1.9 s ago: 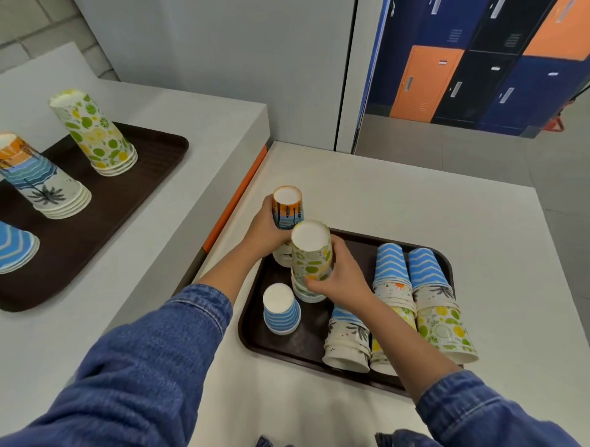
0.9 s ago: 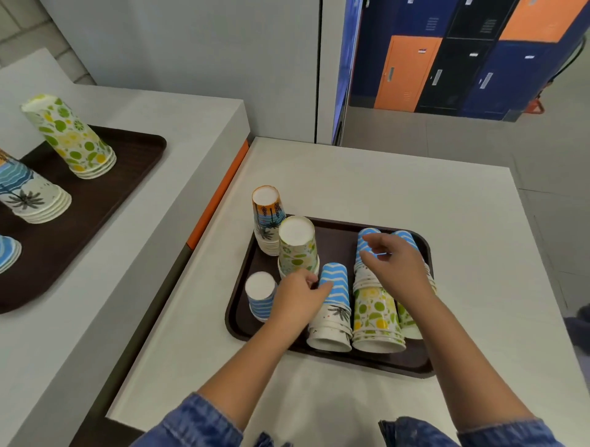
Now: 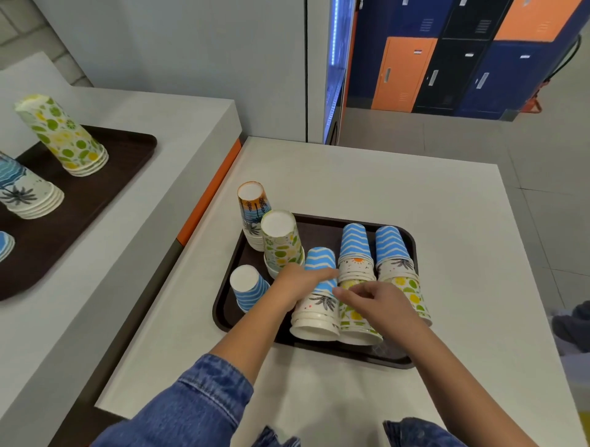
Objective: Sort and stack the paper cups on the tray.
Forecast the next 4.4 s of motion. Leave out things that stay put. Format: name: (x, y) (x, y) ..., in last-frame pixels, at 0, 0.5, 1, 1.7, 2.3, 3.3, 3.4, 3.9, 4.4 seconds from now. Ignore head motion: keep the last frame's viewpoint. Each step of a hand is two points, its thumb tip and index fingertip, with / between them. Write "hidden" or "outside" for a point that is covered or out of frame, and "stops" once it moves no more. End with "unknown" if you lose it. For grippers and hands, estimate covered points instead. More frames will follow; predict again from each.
blue zigzag cup stack: (321, 269) (314, 230) (267, 207) (251, 187) (206, 209) (245, 283) stops
beach print cup stack: (316, 312) (315, 283) (280, 286) (279, 274) (306, 195) (245, 184) (249, 190) (248, 209) (248, 216)
single beach print cup: hidden hidden (257, 393) (257, 393) (257, 393) (257, 393) (257, 393) (257, 393) (300, 420)
left hand: (343, 270)/(318, 278) (333, 229)/(322, 237) (289, 205)/(274, 206) (270, 184)/(257, 187) (221, 201)/(211, 200) (265, 291)/(236, 265) (266, 295)/(238, 269) (265, 300)/(230, 264) (297, 395)/(318, 395)
right hand: (333, 288)/(345, 296) (307, 279)/(301, 284) (270, 276)/(274, 264) (272, 282)/(278, 268) (302, 203)/(305, 197) (244, 207)/(257, 178) (245, 216)/(255, 188) (242, 206)/(261, 186) (294, 230)/(307, 207)

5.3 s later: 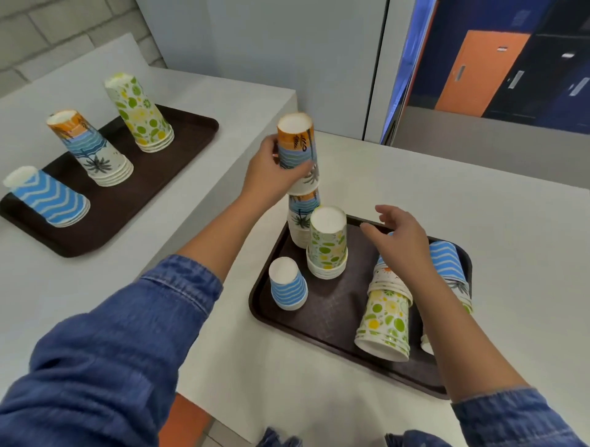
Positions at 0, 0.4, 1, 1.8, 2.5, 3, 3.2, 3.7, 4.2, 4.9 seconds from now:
single beach print cup: (298, 153) (303, 199) stops
blue zigzag cup stack: (383, 261) (390, 245) (393, 248) (398, 244) (360, 239) (285, 197) (267, 199) (326, 224) (334, 257) (339, 230)
beach print cup stack: (389, 281) (391, 280) (391, 283) (385, 282) (348, 287) (295, 268) (289, 263) (320, 279) (328, 311) (330, 290)
citrus print cup stack: (384, 324) (384, 323) (386, 327) (374, 324) (344, 322) (300, 324) (299, 325) (316, 326) (326, 341) (326, 333)
left hand: (311, 160)/(288, 138) (315, 207)/(298, 183) (340, 231)/(342, 226) (395, 322)/(372, 311) (364, 318)/(336, 283) (325, 301)/(294, 260) (322, 295)/(295, 260) (345, 314)/(319, 276) (352, 351)/(325, 303) (342, 336)/(324, 302)
right hand: (363, 223)/(376, 206) (377, 242)/(408, 248) (375, 256)/(403, 259) (374, 250)/(393, 249) (329, 252)/(352, 201) (277, 213)/(302, 158) (264, 214)/(286, 165) (313, 243)/(340, 199) (318, 275)/(342, 233) (320, 246)/(345, 205)

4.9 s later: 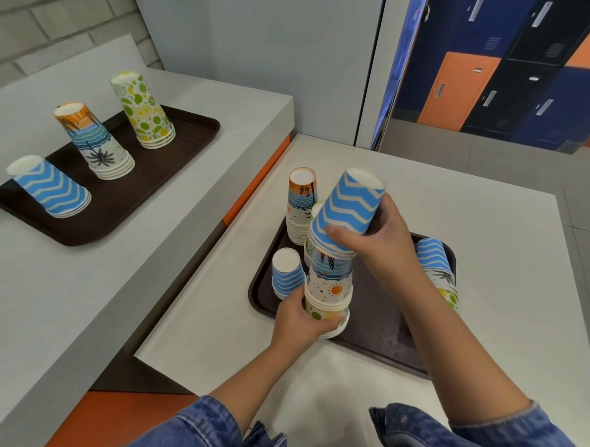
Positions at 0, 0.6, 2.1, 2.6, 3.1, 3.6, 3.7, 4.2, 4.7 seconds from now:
blue zigzag cup stack: (348, 212) (361, 150) (289, 271) stops
beach print cup stack: (330, 278) (259, 224) (254, 197) (276, 182) (277, 185) (277, 180) (280, 176) (264, 193) (276, 186)
citrus print cup stack: (327, 318) (265, 295) (246, 261) (246, 261) (244, 253) (243, 254) (244, 252) (245, 252) (244, 246)
left hand: (342, 321)/(325, 289) (280, 296)/(258, 266) (265, 262)/(247, 236) (263, 264)/(245, 239) (260, 256)/(243, 230) (260, 261)/(241, 232) (259, 263)/(239, 232) (263, 254)/(244, 227) (257, 261)/(237, 236)
right hand: (327, 231)/(348, 195) (339, 158)/(361, 138) (232, 216)/(263, 175) (258, 188)/(291, 160) (260, 190)/(287, 169) (261, 187)/(285, 164) (264, 183)/(287, 159) (247, 206)/(270, 180) (259, 192)/(283, 171)

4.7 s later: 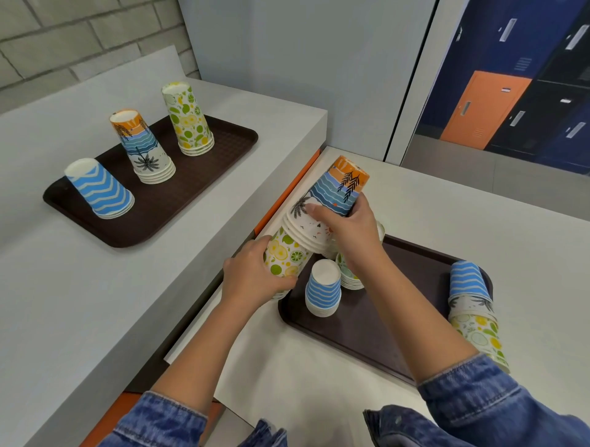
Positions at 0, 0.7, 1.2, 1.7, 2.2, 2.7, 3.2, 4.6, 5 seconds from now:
beach print cup stack: (327, 204) (349, 177) (348, 202) stops
citrus print cup stack: (285, 259) (284, 214) (330, 187) (380, 225) (377, 246) stops
blue zigzag cup stack: (467, 279) (467, 279) (467, 279) (467, 279) (477, 278) (476, 280) (475, 285) (466, 208) (451, 173)
beach print cup stack: (472, 306) (472, 306) (472, 306) (472, 306) (477, 307) (480, 310) (478, 315) (406, 273) (330, 250)
citrus print cup stack: (480, 340) (480, 340) (480, 340) (480, 340) (489, 339) (496, 345) (492, 351) (401, 326) (326, 317)
left hand: (298, 276)/(278, 249) (298, 239)/(278, 216) (351, 217)/(319, 177) (399, 247)/(365, 214) (393, 260)/(348, 220) (395, 270)/(355, 226) (497, 326)/(447, 300) (397, 331)/(368, 292) (329, 320)/(299, 286)
right hand: (308, 208)/(330, 188) (329, 192)/(356, 159) (347, 197)/(365, 170) (434, 229)/(439, 216) (455, 278)/(482, 288) (452, 284)/(472, 286) (449, 284)/(473, 294) (431, 206)/(450, 182) (418, 175)/(444, 150)

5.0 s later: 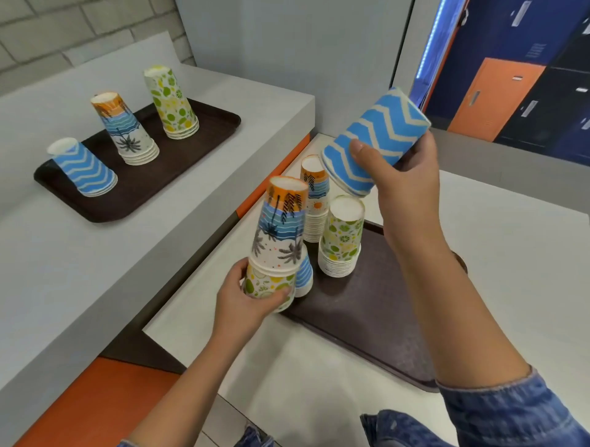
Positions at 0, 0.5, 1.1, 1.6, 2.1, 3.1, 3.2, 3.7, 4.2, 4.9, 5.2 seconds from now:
blue zigzag cup stack: (376, 143) (293, 259) (295, 265) stops
beach print cup stack: (280, 224) (232, 201) (251, 185) (277, 182) (289, 173) (313, 178) (312, 185) (316, 189) stops
citrus print cup stack: (269, 286) (225, 259) (232, 242) (239, 236) (249, 229) (242, 175) (243, 173) (283, 155) (366, 205) (361, 235) (363, 241)
left hand: (287, 294)/(260, 261) (246, 263)/(219, 236) (261, 254)/(239, 224) (268, 253)/(247, 219) (269, 248)/(245, 212) (259, 196)/(246, 184) (261, 194)/(249, 181) (304, 186)/(279, 160) (377, 233)/(351, 198) (377, 259)/(352, 231) (381, 265)/(350, 235)
right hand: (353, 147)/(386, 125) (277, 268)/(297, 236) (240, 180)/(279, 153) (268, 169)/(290, 158) (282, 160)/(298, 153) (296, 180)/(323, 152) (296, 188)/(322, 160) (343, 180)/(362, 151) (428, 194)/(426, 172) (420, 216)/(415, 195) (417, 220)/(411, 200)

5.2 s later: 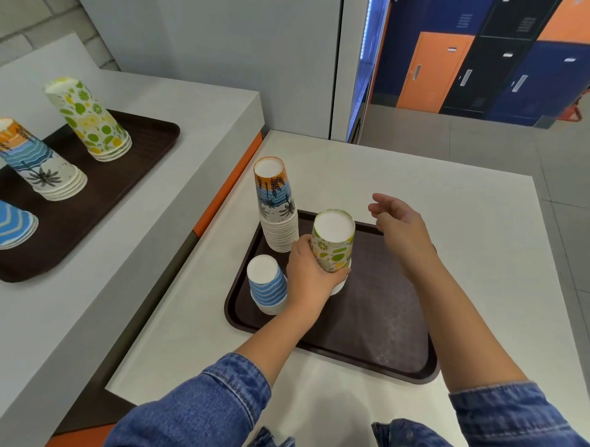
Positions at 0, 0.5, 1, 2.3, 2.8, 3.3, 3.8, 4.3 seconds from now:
blue zigzag cup stack: (267, 283) (267, 283) (267, 283) (267, 279) (267, 279) (264, 276) (248, 255) (205, 245)
left hand: (354, 268)/(319, 241) (338, 274)/(308, 230) (289, 276)/(254, 234) (286, 279)/(261, 252) (287, 280)/(261, 252) (284, 274)/(259, 247) (267, 254)/(241, 230) (224, 240)/(191, 218)
right hand: (383, 216)/(374, 195) (373, 237)/(366, 215) (364, 271)/(361, 257) (305, 251)/(341, 216) (301, 258)/(348, 214) (311, 290)/(314, 286) (264, 307)/(290, 265) (255, 295)/(266, 266)

